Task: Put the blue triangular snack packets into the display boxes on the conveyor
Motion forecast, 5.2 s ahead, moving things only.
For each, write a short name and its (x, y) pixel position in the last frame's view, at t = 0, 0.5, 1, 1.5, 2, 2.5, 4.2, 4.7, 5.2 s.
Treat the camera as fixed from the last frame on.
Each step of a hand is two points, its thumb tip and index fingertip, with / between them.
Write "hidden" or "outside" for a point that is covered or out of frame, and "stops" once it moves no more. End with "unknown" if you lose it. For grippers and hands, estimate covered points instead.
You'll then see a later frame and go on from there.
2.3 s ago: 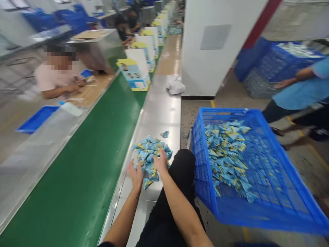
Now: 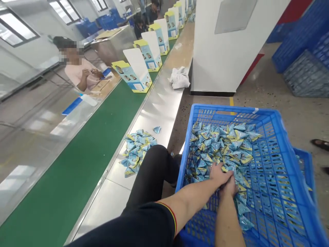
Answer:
bunch of blue triangular snack packets: (230, 173) (185, 148) (133, 142) (129, 151) hidden hidden hidden hidden hidden
bunch of blue triangular snack packets: hidden hidden hidden hidden hidden hidden hidden (215, 175) (211, 163)
left hand: (233, 172)/(224, 164) (192, 158)/(186, 137) (135, 142)/(136, 139) (130, 148)/(131, 142) (140, 141)/(141, 132) (209, 167)/(208, 160) unknown

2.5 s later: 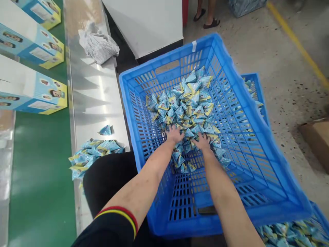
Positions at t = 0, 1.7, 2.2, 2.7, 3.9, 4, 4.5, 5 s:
bunch of blue triangular snack packets: hidden hidden (187, 143) (138, 163) (86, 207) (86, 209) (91, 214) (85, 222)

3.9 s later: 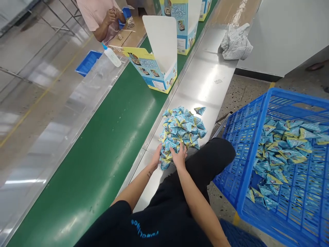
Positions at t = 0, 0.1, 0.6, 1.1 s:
bunch of blue triangular snack packets: (170, 151) (169, 152) (167, 157) (168, 160)
left hand: (160, 145)/(161, 143) (159, 147)/(160, 144) (160, 170)/(152, 160) (162, 178)/(165, 172)
right hand: (171, 148)/(180, 143) (171, 148)/(182, 144) (172, 153)/(183, 146) (172, 166)/(172, 158)

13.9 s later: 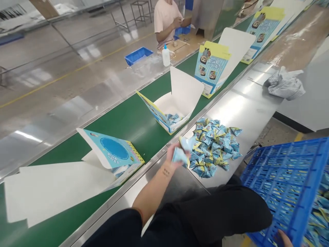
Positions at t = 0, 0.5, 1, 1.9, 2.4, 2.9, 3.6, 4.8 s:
small handful of blue snack packets: (183, 150) (171, 106) (178, 126) (178, 126) (178, 126) (178, 126) hidden hidden
blue and yellow triangular snack packet: hidden hidden (182, 156) (176, 156) (203, 163) (193, 158) (166, 168) (171, 165)
blue and yellow triangular snack packet: hidden hidden hidden (185, 182) (178, 185) (175, 185) outside (312, 231)
left hand: (177, 141)/(183, 144) (162, 110)/(166, 105) (184, 159)/(183, 151) (174, 164)/(179, 160) (195, 166)/(199, 160) (191, 162)/(192, 156) (165, 172)/(165, 163) (170, 169)/(169, 163)

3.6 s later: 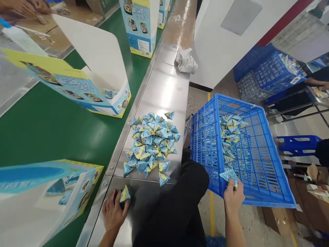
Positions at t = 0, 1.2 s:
blue and yellow triangular snack packet: (229, 176) (228, 160)
right hand: (232, 179)/(235, 179) (231, 165)/(230, 160)

